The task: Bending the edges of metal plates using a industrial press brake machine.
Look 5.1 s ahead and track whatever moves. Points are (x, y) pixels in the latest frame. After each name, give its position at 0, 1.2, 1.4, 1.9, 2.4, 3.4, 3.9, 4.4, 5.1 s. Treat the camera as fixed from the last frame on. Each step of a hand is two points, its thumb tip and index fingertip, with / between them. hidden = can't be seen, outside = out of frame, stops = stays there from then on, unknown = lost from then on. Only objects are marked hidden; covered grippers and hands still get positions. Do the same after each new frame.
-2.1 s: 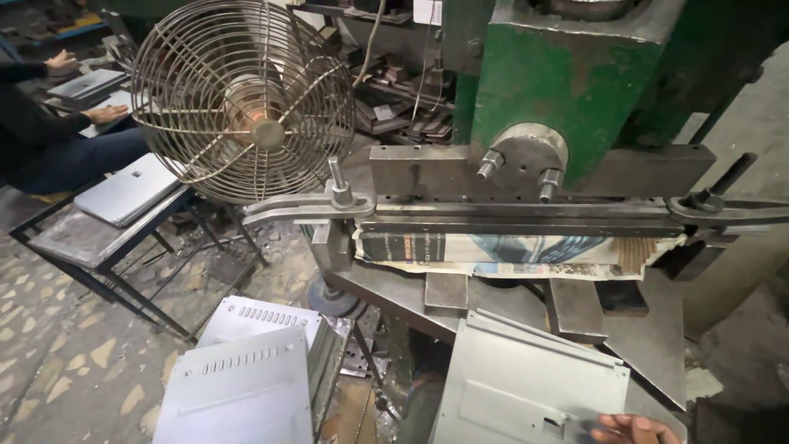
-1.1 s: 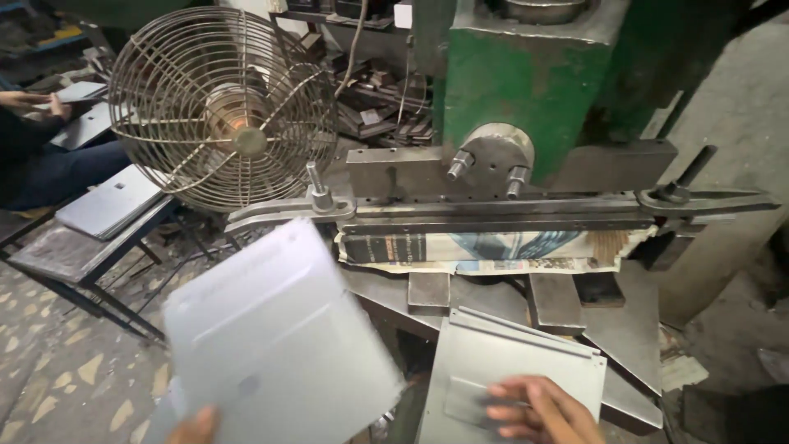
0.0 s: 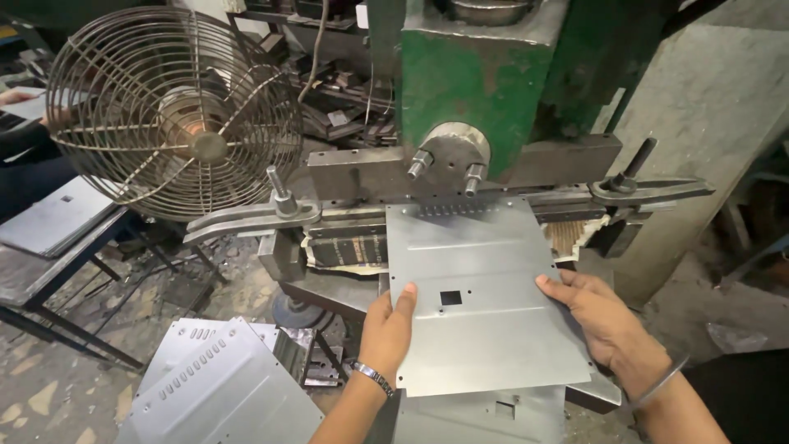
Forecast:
grey vented metal plate: (481, 296) (419, 422) (456, 364) (487, 296) (493, 288) (482, 302) (501, 411) stops
grey vented metal plate: (219, 401) (219, 401) (219, 401) (219, 401) (219, 401) (219, 401) (250, 354) (263, 333) (487, 297)
left hand: (412, 287)/(423, 292) (445, 407)/(430, 373) (420, 324)/(383, 277) (405, 265)/(415, 266) (408, 262)/(417, 264) (412, 282)/(408, 281) unknown
right hand: (540, 280)/(530, 284) (472, 420)/(475, 391) (504, 360)/(493, 353) (537, 273)/(524, 279) (538, 269)/(525, 278) (540, 292)/(532, 293) (645, 386)/(634, 387) (533, 358)/(507, 362) (541, 269)/(528, 279)

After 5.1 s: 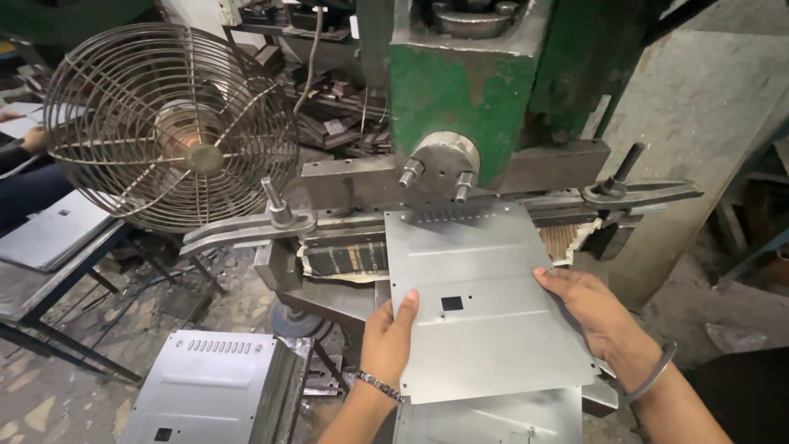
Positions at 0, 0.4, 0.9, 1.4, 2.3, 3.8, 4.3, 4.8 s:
grey vented metal plate: (483, 302) (485, 300) (471, 309) (424, 411) (474, 306) (468, 415) stops
grey vented metal plate: (201, 397) (201, 397) (201, 397) (201, 397) (201, 397) hidden hidden (441, 318)
left hand: (411, 295)/(428, 300) (411, 293)/(428, 301) (407, 309)/(408, 313) (446, 360)/(447, 297) (404, 281)/(415, 280) unknown
right hand: (537, 273)/(524, 283) (537, 269)/(527, 280) (528, 296)/(544, 287) (473, 396)/(496, 397) (530, 274)/(515, 289) (702, 400)/(681, 393) (533, 364)/(517, 375) (527, 291)/(509, 293)

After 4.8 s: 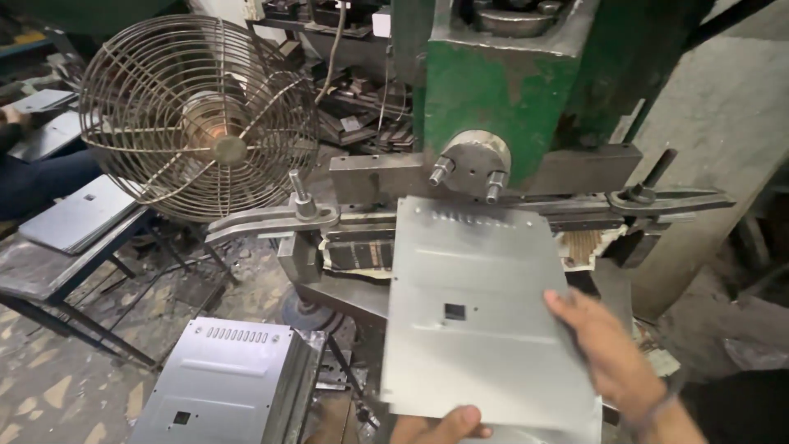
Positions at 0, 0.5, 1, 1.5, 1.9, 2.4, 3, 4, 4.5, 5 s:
grey vented metal plate: (483, 314) (504, 303) (506, 301) (505, 315) (443, 410) (510, 299) (514, 296) (522, 417) stops
grey vented metal plate: (216, 386) (216, 386) (216, 386) (216, 386) (216, 386) (216, 386) (216, 386) (220, 379) (310, 352) (458, 307)
left hand: (455, 433)/(439, 386) (404, 313)/(427, 309) (410, 300)/(415, 299) (420, 314)/(414, 326) (440, 355)/(442, 326) (427, 287)/(439, 290) (427, 287)/(442, 289) (205, 377)/(195, 365) unknown
right hand: (549, 295)/(530, 296) (551, 273)/(540, 276) (553, 272)/(539, 274) (554, 295)/(593, 250) (476, 399)/(491, 393) (564, 271)/(553, 280) (563, 274)/(552, 282) (697, 376)/(679, 382) (573, 368)/(552, 371) (528, 300)/(511, 301)

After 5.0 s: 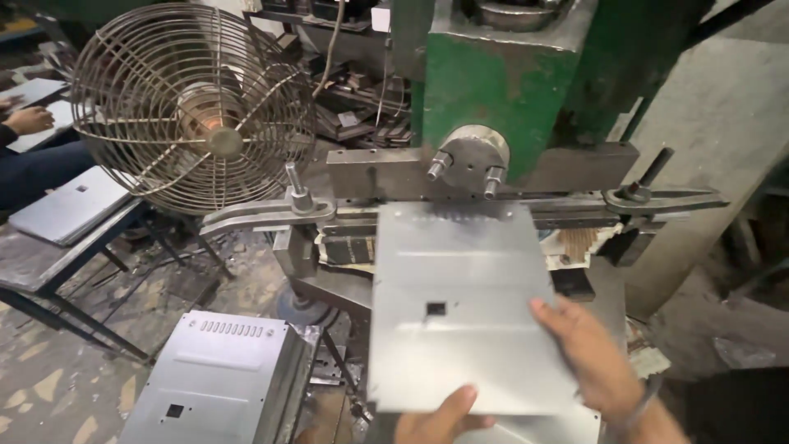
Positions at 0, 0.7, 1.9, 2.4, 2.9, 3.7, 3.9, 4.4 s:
grey vented metal plate: (466, 308) (509, 302) (497, 396) (492, 351) (508, 302) (511, 304) (511, 306) (498, 325)
left hand: (462, 416)/(450, 380) (511, 362)/(493, 336) (384, 350)/(412, 336) (357, 257)/(433, 284) (435, 278)/(445, 273) (436, 276)/(446, 270) (434, 278)/(444, 272) (422, 316)/(421, 296)
right hand: (533, 303)/(515, 304) (565, 291)/(547, 296) (687, 301)/(599, 306) (554, 336)/(526, 334) (564, 285)/(550, 289) (561, 283)/(547, 292) (560, 285)/(546, 293) (561, 332)/(550, 330)

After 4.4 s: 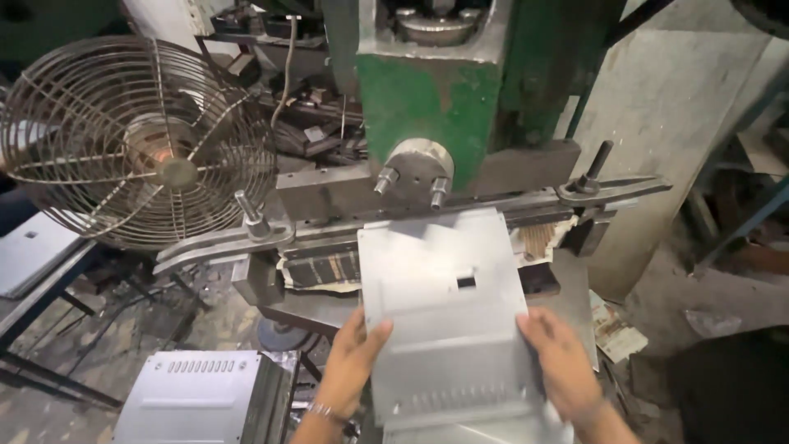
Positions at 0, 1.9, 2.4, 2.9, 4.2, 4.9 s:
grey vented metal plate: (450, 318) (474, 389) (472, 400) (470, 420) stops
grey vented metal plate: (187, 407) (187, 407) (232, 404) (262, 402) (456, 305) (410, 430)
left hand: (386, 317)/(385, 297) (238, 332)/(233, 333) unknown
right hand: (523, 313)/(513, 313) (538, 392)/(530, 399) unknown

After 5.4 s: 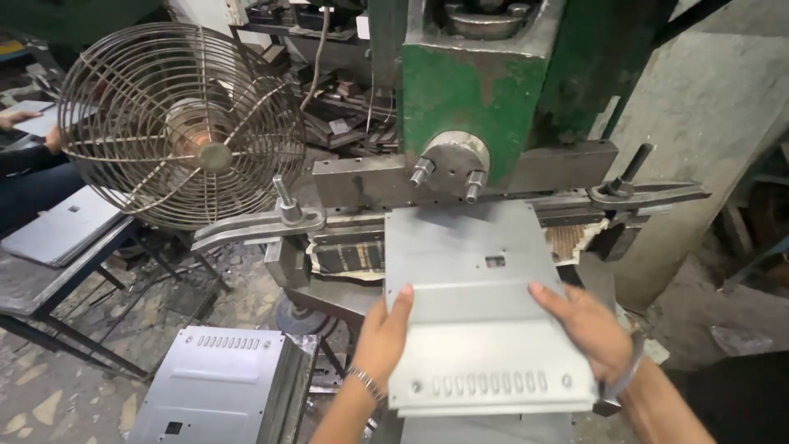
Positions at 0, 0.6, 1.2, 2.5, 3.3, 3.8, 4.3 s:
grey vented metal plate: (481, 308) (488, 296) (484, 294) (500, 400) stops
grey vented metal plate: (211, 392) (211, 392) (211, 392) hidden (345, 355) (491, 300) (487, 297)
left hand: (407, 288)/(392, 286) (414, 274)/(427, 277) (413, 281)/(407, 276) unknown
right hand: (533, 291)/(517, 297) (535, 275)/(519, 282) (540, 274)/(529, 273) (640, 404)/(632, 403) (493, 347)/(462, 355) (549, 279)/(533, 290) (549, 274)/(534, 286)

